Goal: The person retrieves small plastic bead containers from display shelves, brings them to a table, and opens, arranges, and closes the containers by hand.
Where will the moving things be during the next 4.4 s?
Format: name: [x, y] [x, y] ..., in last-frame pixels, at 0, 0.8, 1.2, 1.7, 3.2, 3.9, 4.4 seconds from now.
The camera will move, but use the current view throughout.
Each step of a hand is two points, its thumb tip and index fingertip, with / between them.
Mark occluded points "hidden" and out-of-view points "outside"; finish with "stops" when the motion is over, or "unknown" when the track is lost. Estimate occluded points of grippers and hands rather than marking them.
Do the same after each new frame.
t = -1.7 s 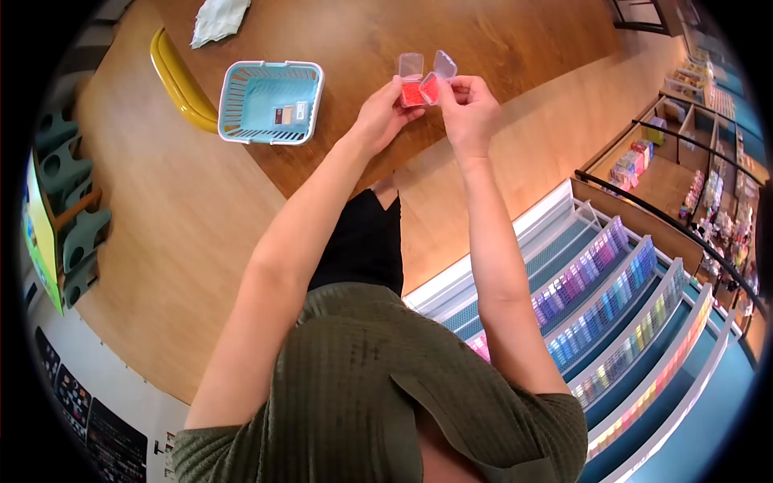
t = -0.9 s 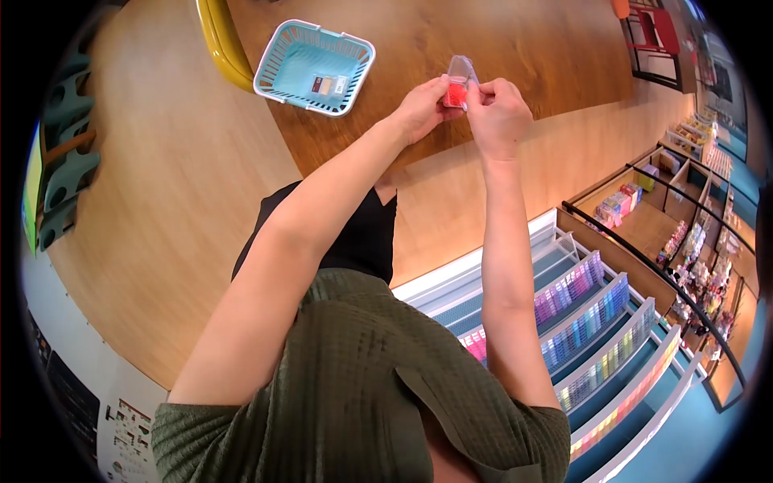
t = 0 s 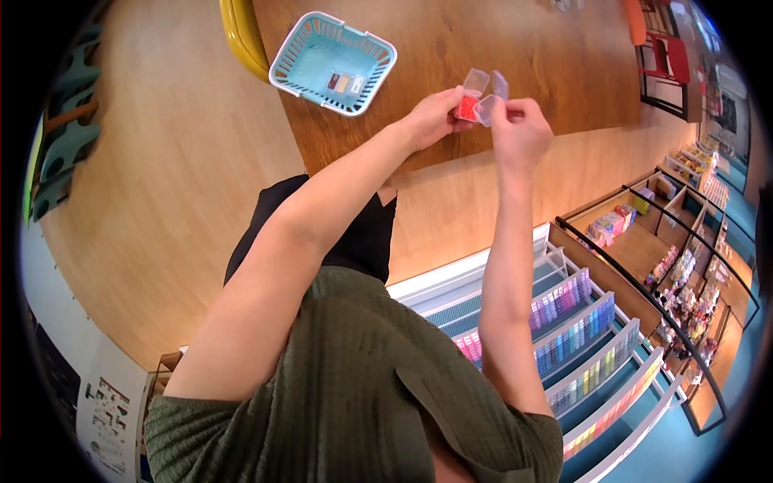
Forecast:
clear container of red beads: [467, 107] [450, 110] [449, 109] [427, 131] [230, 216] [216, 370] [231, 421]
clear plastic bead container with label: [489, 110] [490, 95] [490, 95] [490, 97] [321, 78] hidden hidden
left hand: [458, 83]/[478, 93] [437, 82]/[464, 99] [435, 80]/[460, 99] [420, 103]/[436, 120] [199, 217]/[230, 196] [208, 373]/[208, 355] [235, 422]/[230, 415]
right hand: [500, 97]/[506, 101] [489, 114]/[506, 92] [453, 119]/[462, 106] [484, 102]/[514, 91] [326, 76]/[296, 74] [219, 373]/[206, 380] [231, 424]/[231, 428]

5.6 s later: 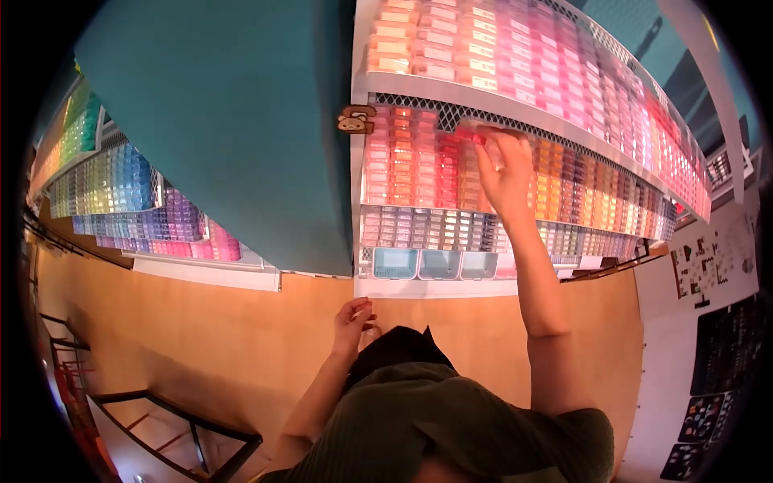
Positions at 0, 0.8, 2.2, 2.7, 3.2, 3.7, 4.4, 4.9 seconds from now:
clear container of red beads: [469, 133] hidden hidden hidden hidden [446, 133] stops
left hand: [369, 309]/[368, 302] [387, 264]/[388, 258] [392, 178]/[414, 170] [396, 186]/[419, 181] [390, 190]/[407, 180] [392, 183]/[415, 172] [398, 203]/[399, 186] [398, 206]/[399, 189]
right hand: [481, 146]/[482, 130] [440, 126]/[444, 112] [441, 155]/[441, 146] [435, 157]/[435, 141] [437, 156]/[436, 146] [442, 196]/[445, 187] [427, 156]/[423, 128] [447, 160]/[439, 158]

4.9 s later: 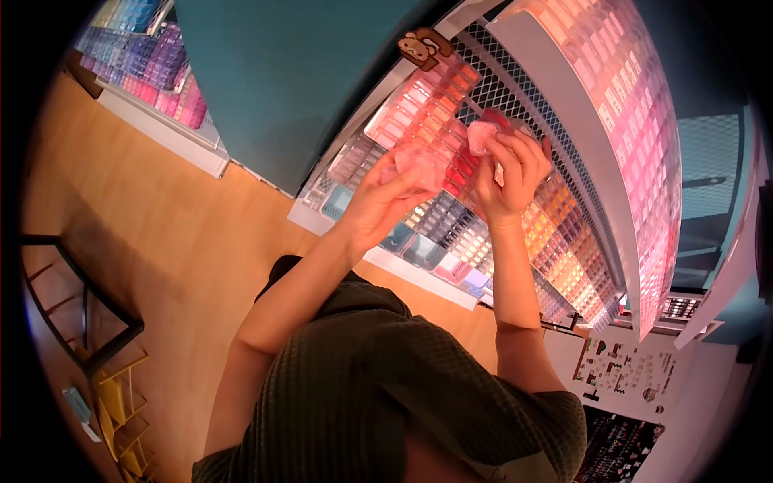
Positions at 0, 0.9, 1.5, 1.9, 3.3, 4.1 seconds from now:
left hand: [414, 164]/[420, 145] [404, 166]/[415, 146] [383, 167]/[394, 149] [374, 164]/[384, 149] [379, 168]/[391, 155] [379, 169]/[390, 154]
right hand: [490, 149]/[489, 143] [495, 145]/[522, 146] [474, 131]/[477, 124] [470, 131]/[473, 126] [472, 157]/[479, 153] [473, 122]/[476, 113]

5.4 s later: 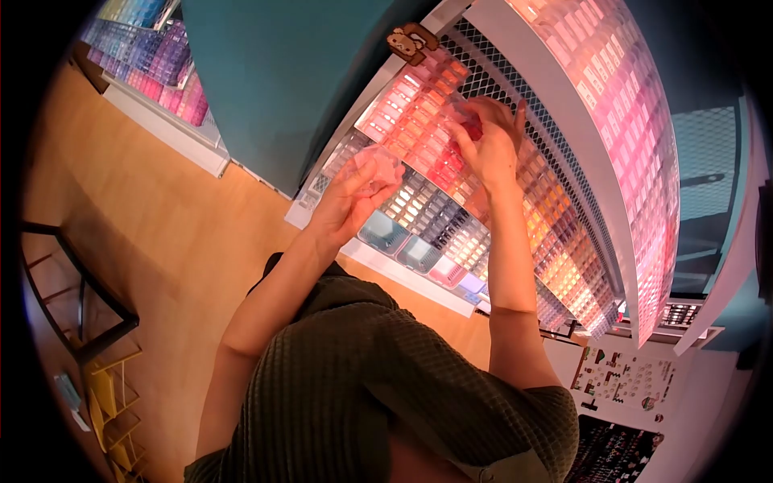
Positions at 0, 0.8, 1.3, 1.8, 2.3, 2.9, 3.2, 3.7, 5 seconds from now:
small container of pink beads: hidden hidden [466, 118] [278, 120] [59, 229] hidden hidden hidden hidden
left hand: [371, 160]/[381, 149] [369, 157]/[381, 145] [370, 146]/[394, 140] [235, 156]/[267, 130] [51, 261]/[53, 239] unknown
right hand: [453, 122]/[467, 109] [463, 117]/[465, 113] [468, 137]/[473, 134] [277, 160]/[273, 155] unknown

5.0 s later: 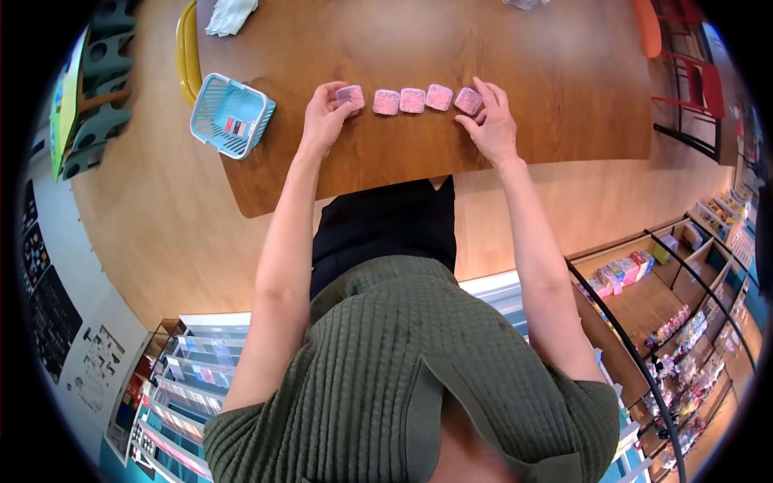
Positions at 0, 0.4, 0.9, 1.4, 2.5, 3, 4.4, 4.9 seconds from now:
small container of pink beads: [386, 103] [386, 103] [386, 103] [386, 103] [386, 103] [381, 100] [386, 114] [387, 87]
small container of pink beads: [412, 100] [412, 100] [402, 117] [404, 141] [414, 89] [407, 89] stops
left hand: [350, 99]/[348, 84] [351, 94]/[338, 81] [378, 114]/[397, 121] [388, 121]/[411, 124] [371, 112]/[407, 130] [361, 119]/[394, 132] [358, 106]/[391, 113] [353, 106]/[393, 113]
right hand: [460, 117]/[475, 82] [429, 116]/[433, 86] [398, 132]/[406, 108] [395, 148]/[395, 130] [423, 63]/[424, 63] [376, 109]/[376, 95] [400, 84]/[395, 79] [393, 55]/[392, 48]

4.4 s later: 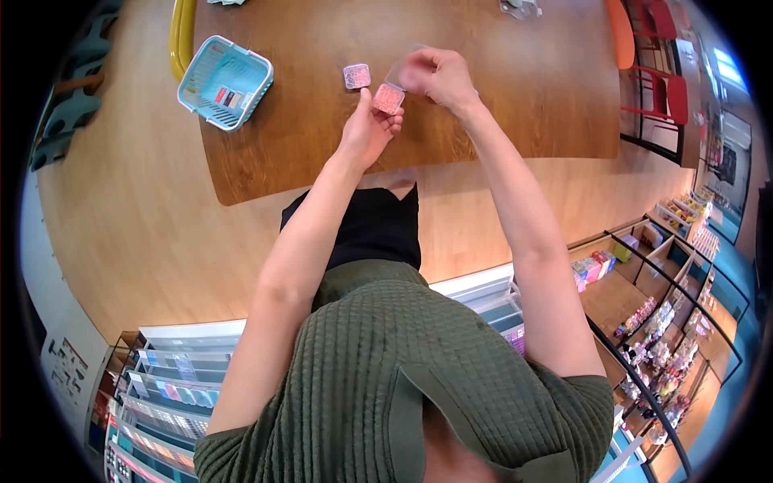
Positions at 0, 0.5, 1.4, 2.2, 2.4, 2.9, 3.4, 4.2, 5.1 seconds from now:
small container of pink beads: [388, 99] [390, 74] stops
small container of pink beads: [438, 88] [438, 88] [420, 116] [437, 105] [437, 103] [434, 88] stops
small container of pink beads: [464, 95] [464, 95] [464, 95] [464, 95] [464, 95] [464, 95] [458, 105] [460, 119] [458, 92]
left hand: [363, 88]/[393, 98] [357, 87]/[393, 100] [406, 99]/[426, 104] [422, 86]/[446, 97] [419, 85]/[447, 96] [412, 86]/[434, 106] [439, 92]/[455, 102] [449, 101]/[463, 109] [360, 96]/[343, 69]
right hand: [411, 69]/[405, 64] [403, 43]/[401, 37] [422, 125]/[427, 106] [462, 79]/[459, 78] [461, 79]/[458, 76] [457, 65]/[456, 60] [457, 118]/[464, 96] [485, 106]/[482, 100] [484, 83]/[484, 82]

